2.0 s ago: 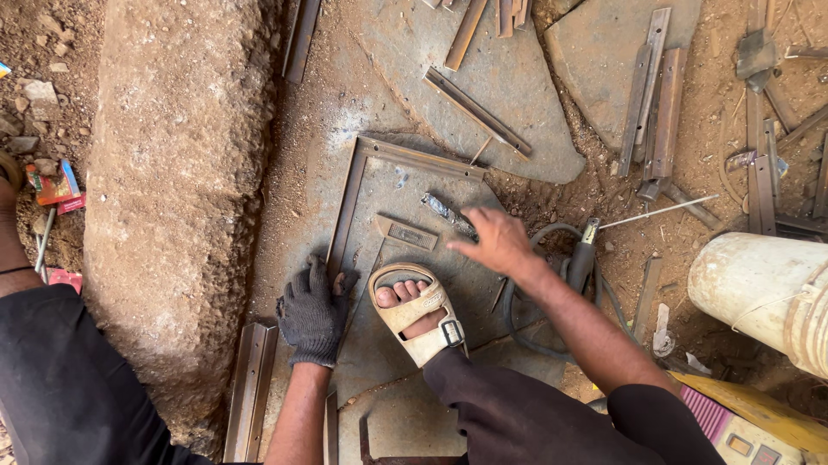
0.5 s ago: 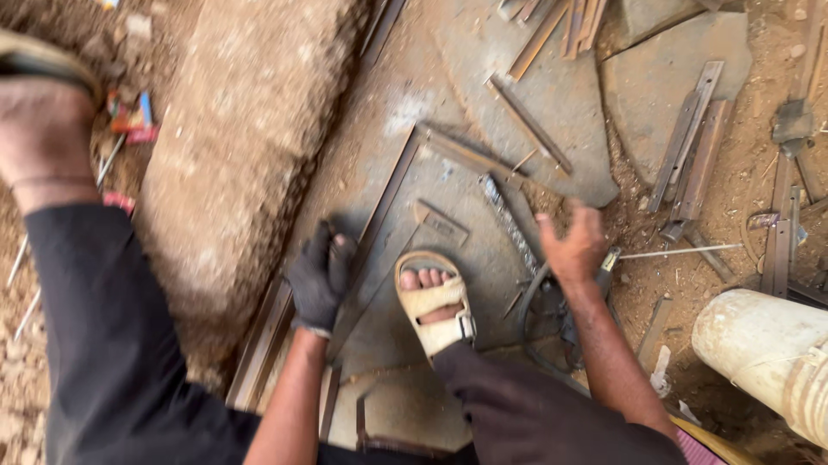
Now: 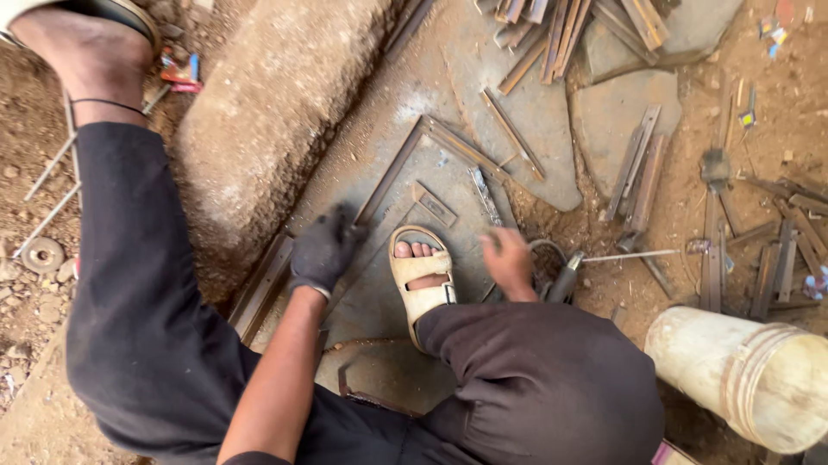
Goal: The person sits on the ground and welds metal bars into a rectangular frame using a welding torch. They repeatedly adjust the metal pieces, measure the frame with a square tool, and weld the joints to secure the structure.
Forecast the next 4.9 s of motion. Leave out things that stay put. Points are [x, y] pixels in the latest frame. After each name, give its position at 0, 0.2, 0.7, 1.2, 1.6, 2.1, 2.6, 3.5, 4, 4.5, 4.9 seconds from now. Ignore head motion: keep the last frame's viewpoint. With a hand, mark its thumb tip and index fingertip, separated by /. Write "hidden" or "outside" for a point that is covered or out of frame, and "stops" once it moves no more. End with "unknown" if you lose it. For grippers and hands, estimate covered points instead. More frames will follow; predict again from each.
steel try square: [426, 198] [425, 199] [430, 153] [432, 152] [434, 150] [436, 150] [437, 151] [441, 155] [437, 154] [438, 141] [437, 141]
left hand: [358, 227]/[340, 203] [368, 243]/[351, 212] [360, 242]/[352, 211] [363, 239]/[355, 210] [361, 238]/[356, 209] [364, 239]/[357, 209] [362, 233]/[358, 208] [369, 236]/[359, 207] [369, 233]/[359, 206] stops
right hand: [482, 239]/[492, 228] [428, 223]/[442, 200] [434, 173]/[445, 159] [436, 171]/[451, 153] [443, 173]/[458, 147] [445, 173]/[458, 150] [447, 172]/[460, 158] [474, 184]/[490, 168] [443, 173]/[452, 155] [444, 158]/[454, 143] [440, 161]/[461, 124]

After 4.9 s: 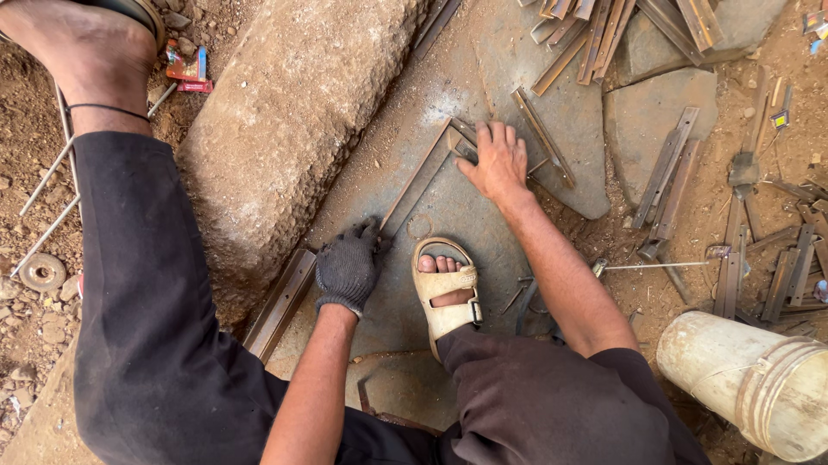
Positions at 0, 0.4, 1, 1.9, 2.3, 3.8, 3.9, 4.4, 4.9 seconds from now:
short rusty angle iron: [481, 139] [483, 136] [482, 137] [483, 136] [482, 134] [498, 147] stops
right hand: [459, 162]/[483, 124] [460, 151]/[480, 127] [461, 161]/[485, 122] [469, 160]/[483, 134] [468, 157]/[482, 133] [563, 261]/[577, 265] [527, 247]/[543, 243] [502, 218]/[519, 207] [580, 262]/[608, 276]

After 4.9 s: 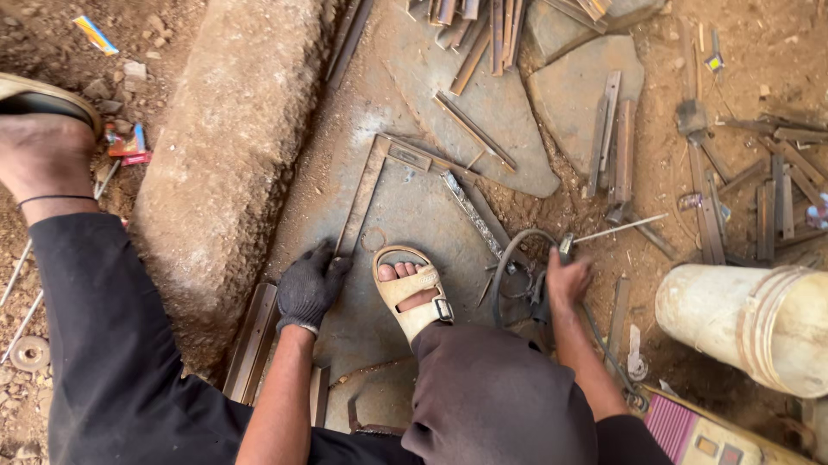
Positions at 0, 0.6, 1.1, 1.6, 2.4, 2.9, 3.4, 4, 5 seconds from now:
welding electrode holder with rod: [561, 264] [586, 236] [477, 225] [460, 229] [502, 294] [496, 284] [500, 273] [417, 259] [414, 248]
right hand: [551, 247]/[584, 255] [565, 238]/[598, 239] [495, 221]/[490, 210] [478, 228]/[473, 220] [493, 304]/[513, 276] [490, 296]/[506, 269] [498, 282]/[519, 256] [431, 262]/[440, 234] [427, 251]/[438, 224]

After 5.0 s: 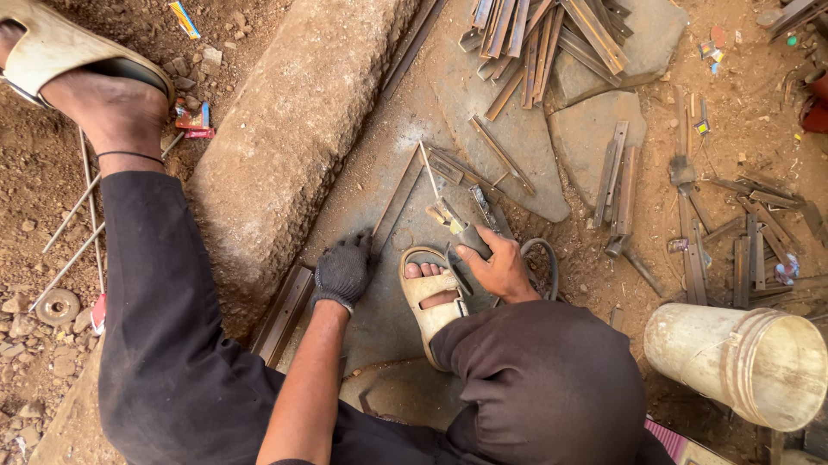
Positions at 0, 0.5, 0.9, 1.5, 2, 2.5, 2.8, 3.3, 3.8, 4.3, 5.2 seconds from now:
welding electrode holder with rod: [463, 231] [464, 233] [464, 233] [557, 256] [565, 272] [569, 259] [569, 259] [569, 259] [569, 259] [563, 274] [551, 276]
right hand: [461, 247]/[470, 226] [461, 247]/[469, 228] [461, 247]/[469, 228] [546, 276]/[567, 267] [553, 289]/[574, 285] [501, 222]/[507, 209] [499, 217]/[501, 213] [501, 216]/[502, 213] [532, 234]/[535, 225] [549, 281]/[582, 277] [555, 302]/[558, 288]

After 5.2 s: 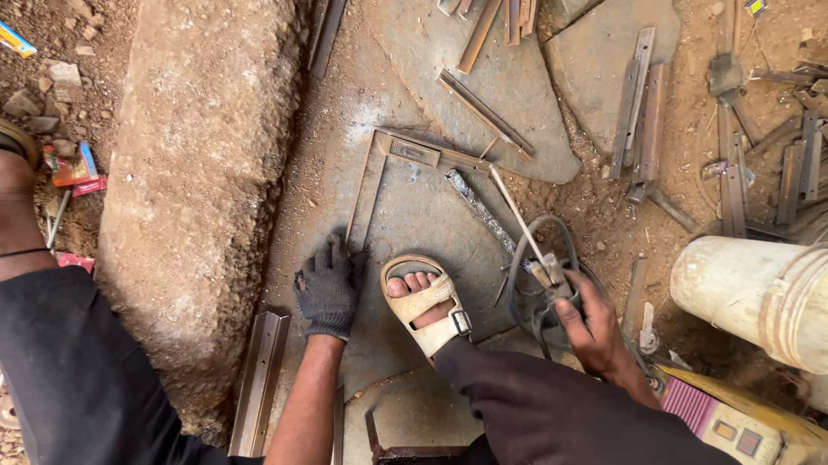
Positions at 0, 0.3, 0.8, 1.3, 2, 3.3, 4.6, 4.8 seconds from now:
welding electrode holder with rod: [556, 284] [547, 266] [550, 294] [535, 293] [582, 226] [575, 219] stops
weld-spattered metal bar: [483, 214] [483, 214] [483, 214] [483, 214] [483, 214] [488, 197] stops
right hand: [563, 300]/[565, 272] [550, 280]/[551, 258] [555, 306]/[559, 282] [538, 308]/[544, 282] [572, 211]/[602, 206] [467, 192]/[500, 153] stops

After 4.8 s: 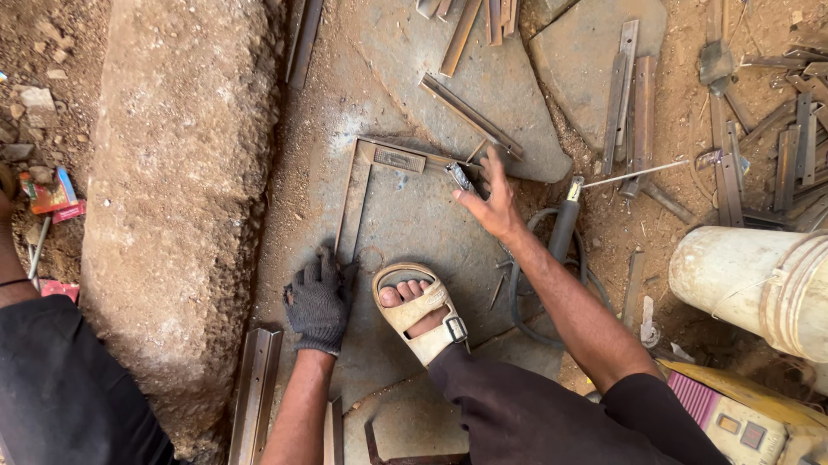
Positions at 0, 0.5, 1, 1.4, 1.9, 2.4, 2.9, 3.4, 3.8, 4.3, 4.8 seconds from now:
welding electrode holder with rod: [565, 221] [565, 221] [563, 219] [560, 223] [419, 287] [398, 283] [406, 283] [547, 310] [543, 300] stops
weld-spattered metal bar: [474, 194] [484, 208] stops
right hand: [459, 193]/[494, 148] [520, 197]/[561, 181] [555, 213]/[575, 215] [558, 229]/[576, 187] [440, 306]/[444, 265] [421, 296]/[426, 258] [426, 294]/[431, 258] [548, 331]/[548, 304] [543, 318]/[540, 299] [538, 318]/[537, 307] [536, 318]/[539, 304]

